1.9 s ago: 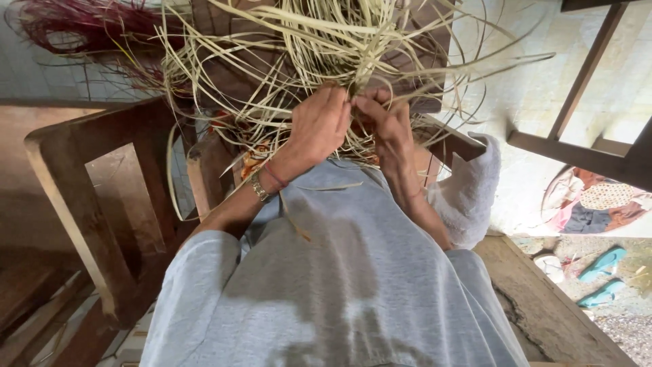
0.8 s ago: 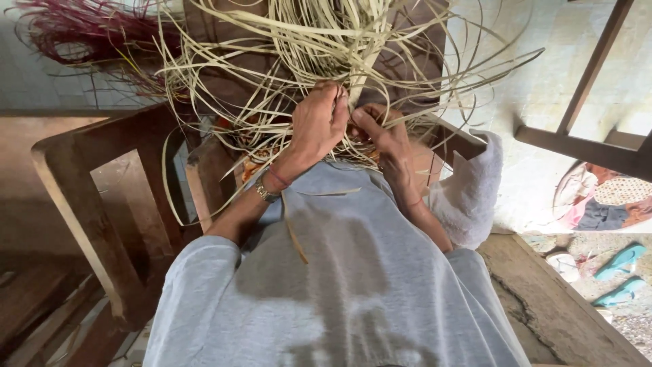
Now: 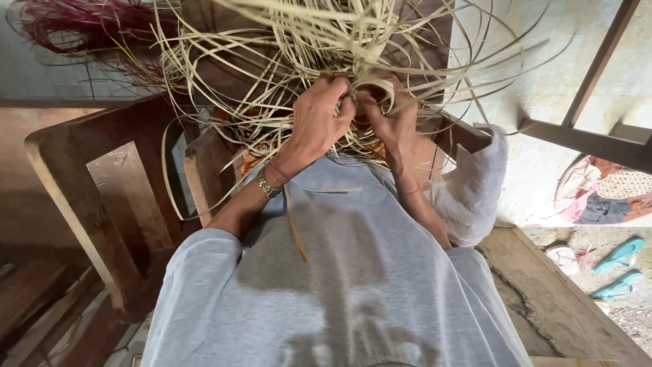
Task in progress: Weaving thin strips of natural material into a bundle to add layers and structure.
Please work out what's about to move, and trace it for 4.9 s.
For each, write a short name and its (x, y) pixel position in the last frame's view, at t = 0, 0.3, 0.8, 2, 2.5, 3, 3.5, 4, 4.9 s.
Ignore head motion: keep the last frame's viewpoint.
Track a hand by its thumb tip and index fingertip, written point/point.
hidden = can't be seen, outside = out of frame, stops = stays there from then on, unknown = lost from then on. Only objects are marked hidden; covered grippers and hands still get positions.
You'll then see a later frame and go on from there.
woven bundle of pale straw strips: (348, 61) (346, 56) (349, 48) (341, 51) (347, 38) (334, 35) (329, 28) (335, 24) (341, 26)
right hand: (361, 99)/(366, 92) (356, 111)/(360, 104) (383, 205)/(376, 170) (384, 115)/(369, 83) (364, 112)/(376, 90) (466, 83)/(477, 68) (352, 60)/(341, 54) (348, 63)/(349, 62) (558, 179)/(548, 178)

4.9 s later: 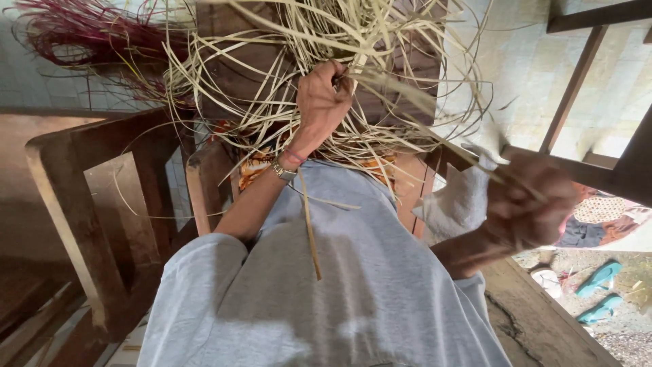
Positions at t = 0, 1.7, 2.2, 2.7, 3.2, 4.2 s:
knife with purple handle: hidden hidden (549, 69) (466, 55) (418, 115) (370, 66)
left hand: (345, 77)/(345, 76) (352, 77)/(347, 75) (358, 76)/(345, 93) (359, 78)/(346, 94) (360, 75)/(357, 80) (360, 71)/(360, 77)
right hand: (540, 194)/(531, 192) outside (547, 65)/(551, 65) (475, 54)/(474, 61) (413, 130)/(410, 119) (373, 74)/(377, 101)

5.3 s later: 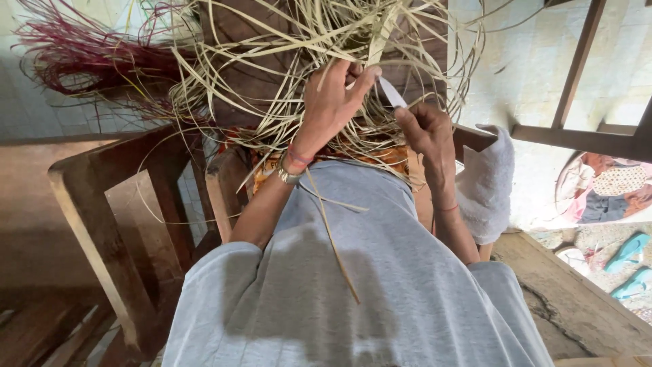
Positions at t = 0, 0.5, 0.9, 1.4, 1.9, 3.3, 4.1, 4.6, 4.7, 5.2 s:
knife with purple handle: (401, 107) (404, 96) (419, 105) (430, 110) (427, 123) (433, 115) (415, 123) (412, 112) (404, 116) (413, 123)
left hand: (373, 75)/(358, 82) (397, 105)/(393, 97) (382, 100)/(376, 106) (417, 120)/(409, 106) (425, 131)/(405, 131) (313, 88)/(299, 100) (343, 118)/(333, 122) (366, 112)/(353, 86) (399, 130)/(387, 117) (345, 119)/(334, 127)
right hand: (397, 110)/(418, 136) (400, 101)/(407, 128) (416, 108)/(419, 134) (432, 113)/(427, 138) (427, 126)/(424, 148) (437, 112)/(425, 135) (417, 120)/(409, 144) (415, 119)/(405, 141) (407, 121)/(401, 144) (418, 118)/(409, 147)

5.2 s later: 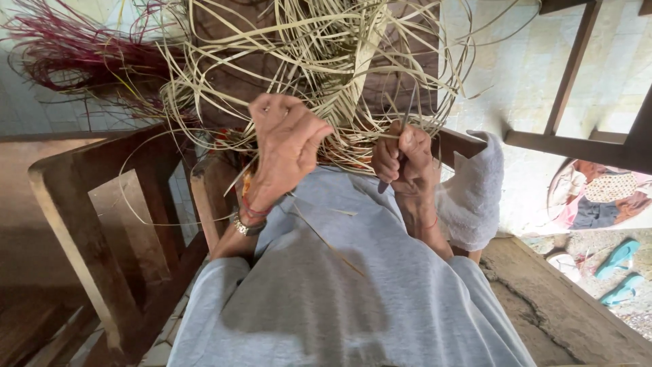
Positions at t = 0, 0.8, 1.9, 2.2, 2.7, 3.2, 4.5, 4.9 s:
woven bundle of pale straw strips: (350, 59) (350, 73) (328, 71) (328, 73) (330, 73) (330, 77) stops
knife with purple handle: (401, 133) (383, 179) (343, 166) stops
left hand: (332, 127)/(321, 135) (357, 88)/(333, 89) (316, 99)/(321, 100) (322, 98)/(326, 103) (319, 102)/(325, 102) (323, 105)/(327, 109) (324, 109)/(326, 111) (327, 103)/(326, 105)
right hand: (405, 128)/(396, 156) (330, 172)/(331, 172) (336, 94)/(332, 91) (329, 114)/(332, 111) (341, 116)/(344, 122) (337, 119)/(336, 124) (340, 107)/(340, 102) (344, 125)/(346, 139)

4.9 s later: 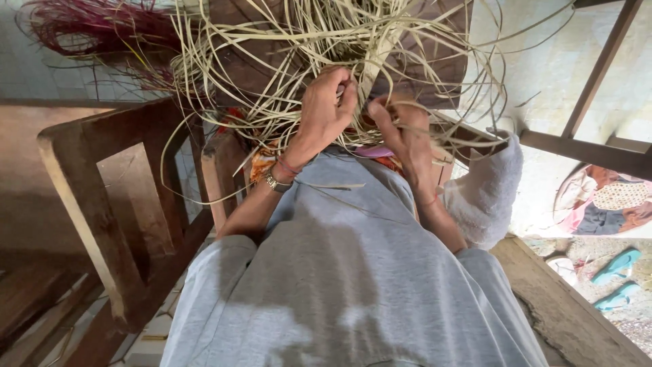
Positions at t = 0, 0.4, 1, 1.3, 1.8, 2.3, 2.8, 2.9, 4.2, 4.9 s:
left hand: (352, 87)/(350, 89) (354, 91)/(356, 92) (358, 88)/(362, 84) (351, 86)/(362, 93) (361, 88)/(359, 88) (360, 98)/(362, 91) (362, 87)/(366, 88) (358, 86)/(361, 90) (362, 83)/(361, 78) (364, 75)/(369, 67)
right hand: (371, 111)/(369, 125) (372, 98)/(372, 99) (365, 91)/(371, 82) (353, 127)/(366, 123) (375, 101)/(372, 106) (393, 82)/(392, 83) (370, 93)/(374, 96) (370, 97)/(378, 92) (355, 113)/(371, 92) (403, 130)/(411, 127)

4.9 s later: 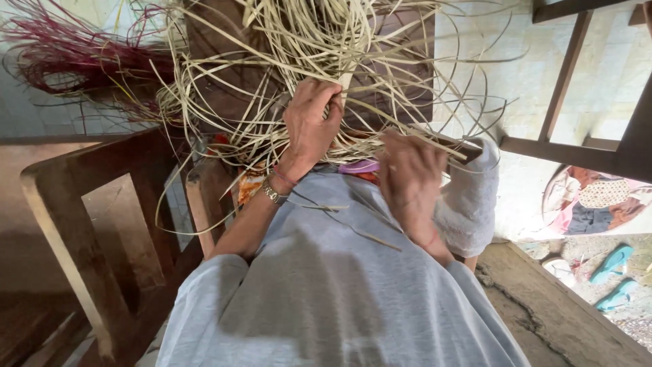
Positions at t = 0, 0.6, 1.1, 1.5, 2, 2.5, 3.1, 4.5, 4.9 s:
woven bundle of pale straw strips: (332, 71) (327, 79) (326, 79) (331, 60) (331, 61) (339, 60) (336, 60) stops
knife with purple handle: (352, 168) (352, 168) (352, 168) (352, 168) (352, 168) (351, 170) hidden (372, 95) (471, 149)
left hand: (337, 97)/(340, 89) (317, 37)/(317, 39) (305, 23)/(273, 18) (335, 94)/(332, 86) (340, 91)/(336, 85) (335, 88)/(335, 85) (334, 86)/(336, 83) (338, 91)/(341, 90) (338, 80)/(342, 80)
right hand: (376, 145)/(383, 142) (361, 139)/(344, 110) (348, 120)/(350, 96) (342, 95)/(350, 94) (490, 133)/(487, 139) (370, 173)/(360, 172) (339, 177)/(342, 178) (365, 103)/(374, 121) (466, 144)/(456, 168)

